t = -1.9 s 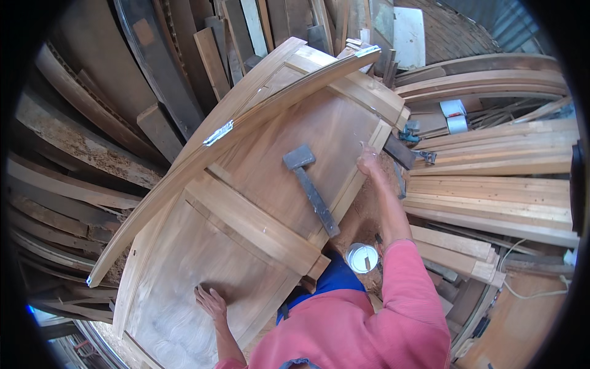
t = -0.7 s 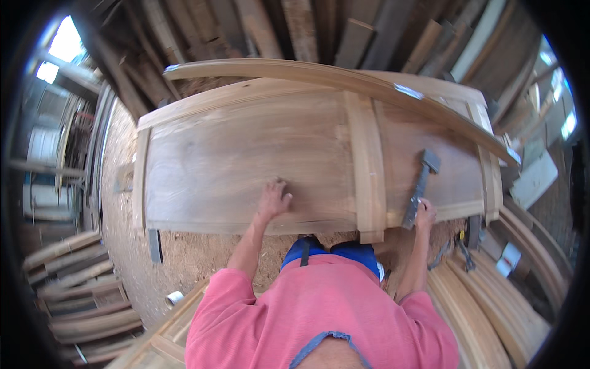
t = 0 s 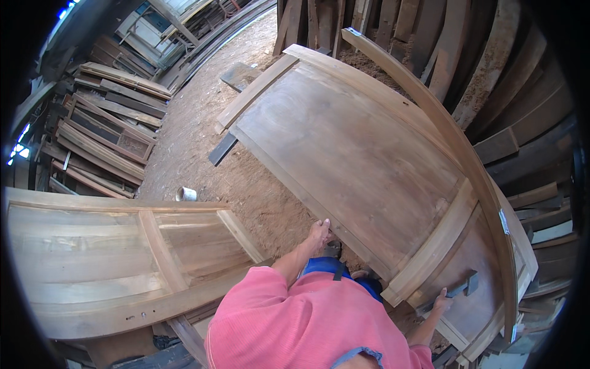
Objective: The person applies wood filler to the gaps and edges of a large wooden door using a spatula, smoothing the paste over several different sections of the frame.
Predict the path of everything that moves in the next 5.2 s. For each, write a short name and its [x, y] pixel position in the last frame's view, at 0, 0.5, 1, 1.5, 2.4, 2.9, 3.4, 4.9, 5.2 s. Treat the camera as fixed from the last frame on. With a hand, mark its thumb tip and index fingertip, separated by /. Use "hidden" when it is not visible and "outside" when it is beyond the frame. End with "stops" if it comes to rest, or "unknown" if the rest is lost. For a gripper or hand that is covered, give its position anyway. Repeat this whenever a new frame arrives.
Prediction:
dark metal hammer: [454, 292] [453, 292] [378, 217] stops
white glue bucket with red label: [353, 319] [353, 319] [353, 319] [353, 319] [353, 319] [347, 310] [352, 318] [480, 336] [484, 316]
round white bucket lid: [351, 319] [351, 319] [351, 319] [351, 319] [351, 319] [351, 319] [350, 317] [483, 333] [488, 311]
flat glue-coated spatula: [347, 320] [347, 320] [347, 320] [347, 317] [347, 313] [345, 312] [336, 328] outside outside
left hand: [328, 219]/[331, 225] [334, 216]/[337, 222] [325, 219]/[321, 227] [357, 261]/[352, 261] [355, 302]/[358, 297] [349, 298]/[355, 296] [348, 309]/[347, 308] [498, 332]/[496, 330] [504, 308]/[501, 307]
right hand: [445, 288]/[447, 295] [446, 290]/[449, 287] [365, 227]/[375, 227] [371, 325]/[371, 322] [341, 311]/[343, 315] [339, 312]/[339, 315] [330, 324]/[331, 326] outside outside

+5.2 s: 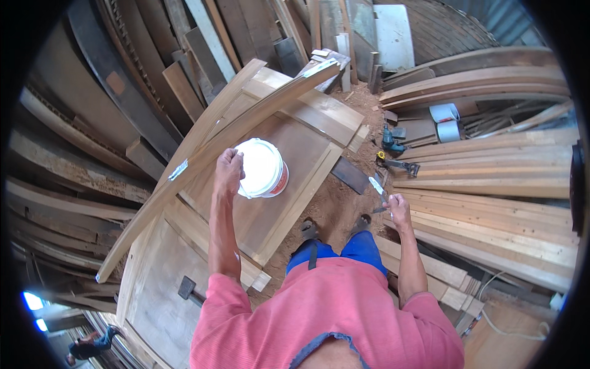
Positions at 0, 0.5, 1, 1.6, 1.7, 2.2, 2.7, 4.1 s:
round white bucket lid: [256, 167] [254, 167] [255, 165] [238, 217] [242, 224] [239, 219] [243, 184] [276, 159]
flat glue-coated spatula: [380, 189] [331, 138] [267, 134] [256, 158] [252, 158] [254, 163] [319, 150] [377, 135]
left hand: [242, 152]/[243, 156] [210, 176]/[207, 175] [230, 175]/[225, 171] [215, 227]/[216, 220] [217, 233]/[217, 227] [217, 228]/[217, 224] [221, 196]/[222, 192] [288, 198]/[282, 196]
right hand: [390, 196]/[388, 200] [345, 149]/[340, 150] [280, 142]/[283, 143] [268, 154]/[267, 152] [261, 155]/[260, 153] [261, 156]/[259, 154] [338, 149]/[332, 147] [389, 136]/[384, 135]

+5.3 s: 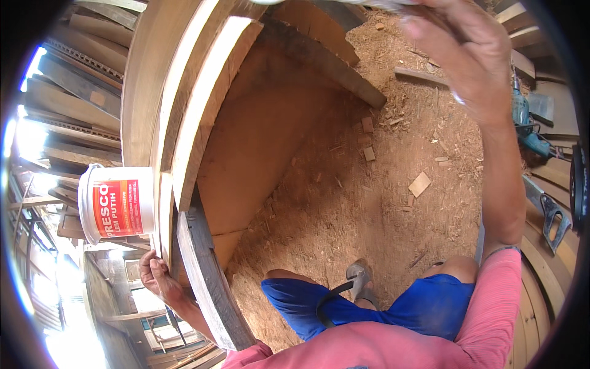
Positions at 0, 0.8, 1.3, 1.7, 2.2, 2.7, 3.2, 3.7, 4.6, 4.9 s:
flat glue-coated spatula: [369, 4] [341, 16] [323, 47] [309, 73] [231, 64] [219, 142] [229, 134] [268, 121] [263, 128] [254, 133]
right hand: [400, 24]/outside [400, 15]/[377, 7] outside [369, 75]/[351, 61] [374, 21]/[359, 8] [310, 103]/[290, 89] [301, 112]/[278, 99] [365, 103]/[343, 82] [360, 115]/[337, 92] [339, 129]/[303, 105]

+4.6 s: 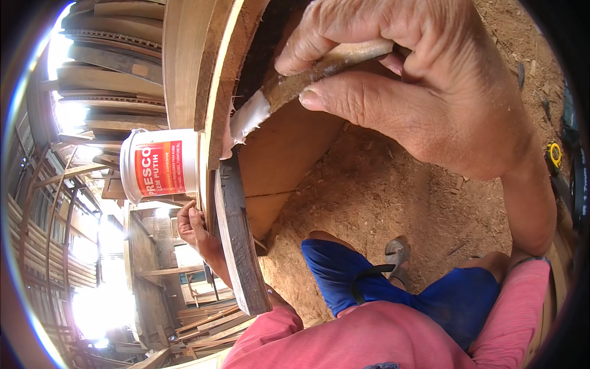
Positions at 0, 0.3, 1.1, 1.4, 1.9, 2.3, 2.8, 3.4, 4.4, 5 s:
flat glue-coated spatula: [295, 85] [282, 90] [277, 125] outside [283, 98] outside outside outside [334, 37] [283, 29]
right hand: [404, 76]/[374, 47] [379, 89]/[333, 59] [348, 110]/[332, 90] [430, 38]/outside [376, 74]/[363, 49] outside outside outside [441, 16]/[428, 15] outside

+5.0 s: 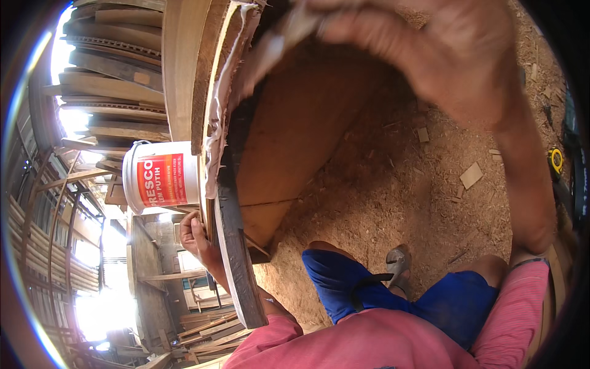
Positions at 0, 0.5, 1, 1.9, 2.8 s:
round white bucket lid: [129, 179] [129, 179] [129, 179] [133, 181] [121, 190]
flat glue-coated spatula: [277, 48] [269, 59] [26, 129] [91, 159] [149, 149]
left hand: [191, 220]/[197, 214] [196, 221]/[198, 217] [213, 211]/[208, 208] [144, 201]/[137, 200] [125, 207]/[124, 205]
right hand: outside [374, 2]/outside unknown

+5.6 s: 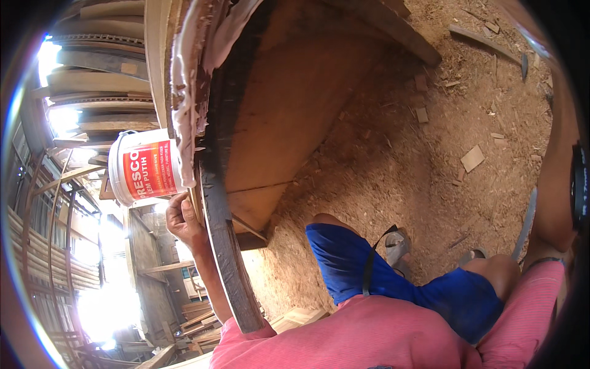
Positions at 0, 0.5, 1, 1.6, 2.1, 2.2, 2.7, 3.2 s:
flat glue-coated spatula: hidden [230, 15] outside [284, 0] [292, 74] [256, 61] [264, 25] [230, 46]

